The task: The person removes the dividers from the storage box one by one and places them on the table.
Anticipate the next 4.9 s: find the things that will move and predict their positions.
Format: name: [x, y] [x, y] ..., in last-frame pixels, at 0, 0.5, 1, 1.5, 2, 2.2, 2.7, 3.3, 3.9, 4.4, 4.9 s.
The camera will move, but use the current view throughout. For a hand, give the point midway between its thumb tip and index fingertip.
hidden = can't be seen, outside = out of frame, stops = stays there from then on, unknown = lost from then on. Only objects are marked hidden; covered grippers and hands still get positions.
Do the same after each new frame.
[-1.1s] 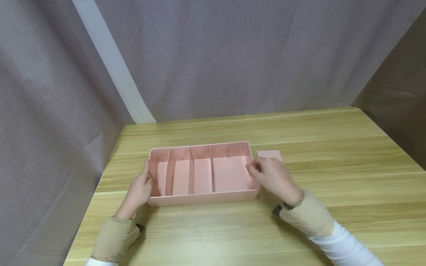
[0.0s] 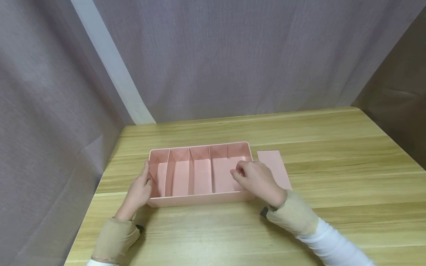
right hand: [243, 173] [238, 177] [231, 180] [227, 181] [225, 180] [224, 179] stops

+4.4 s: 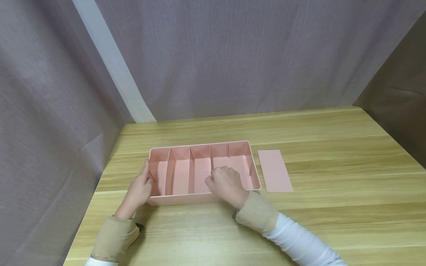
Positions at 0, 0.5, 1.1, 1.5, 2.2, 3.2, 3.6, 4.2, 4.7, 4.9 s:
right hand: [222, 179] [222, 179] [223, 179] [222, 178] [222, 178] [223, 176] [223, 175] [223, 174] stops

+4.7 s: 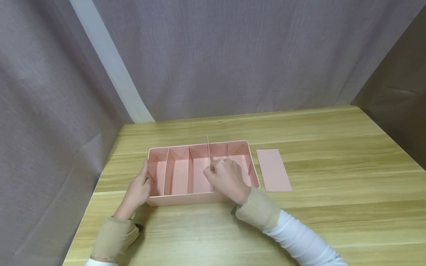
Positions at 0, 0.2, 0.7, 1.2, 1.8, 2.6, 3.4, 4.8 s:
right hand: [222, 171] [222, 171] [222, 170] [222, 168] [222, 168] [224, 166] [225, 164] [233, 165]

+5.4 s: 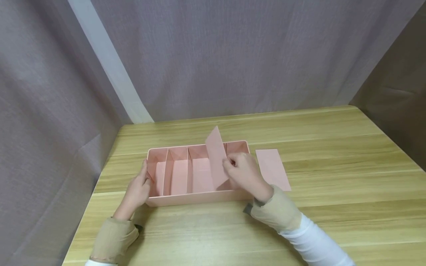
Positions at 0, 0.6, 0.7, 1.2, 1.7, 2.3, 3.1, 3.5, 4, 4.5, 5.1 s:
pink rectangular plastic divider: [217, 157] [222, 156] [222, 156] [227, 156] [232, 156] [239, 153] [249, 150] [252, 150] [257, 149] [263, 148] [268, 150]
right hand: [237, 164] [244, 163] [245, 163] [251, 163] [255, 164] [263, 162] [270, 158] [273, 158] [277, 156] [285, 159] [290, 159]

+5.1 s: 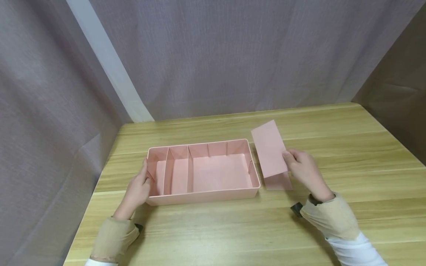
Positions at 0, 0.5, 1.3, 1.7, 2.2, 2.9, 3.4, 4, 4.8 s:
pink rectangular plastic divider: [270, 149] [273, 150] [279, 153] [281, 154] [285, 154] [289, 157] [295, 157] [301, 157] [302, 161]
right hand: [292, 158] [294, 158] [300, 160] [304, 162] [305, 162] [312, 163] [313, 161] [320, 160] [321, 166]

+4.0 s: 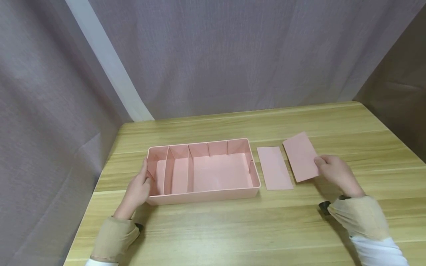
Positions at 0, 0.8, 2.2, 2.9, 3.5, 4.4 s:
pink rectangular plastic divider: [302, 157] [302, 161] [303, 164] stops
right hand: [321, 159] [322, 166] [327, 172] stops

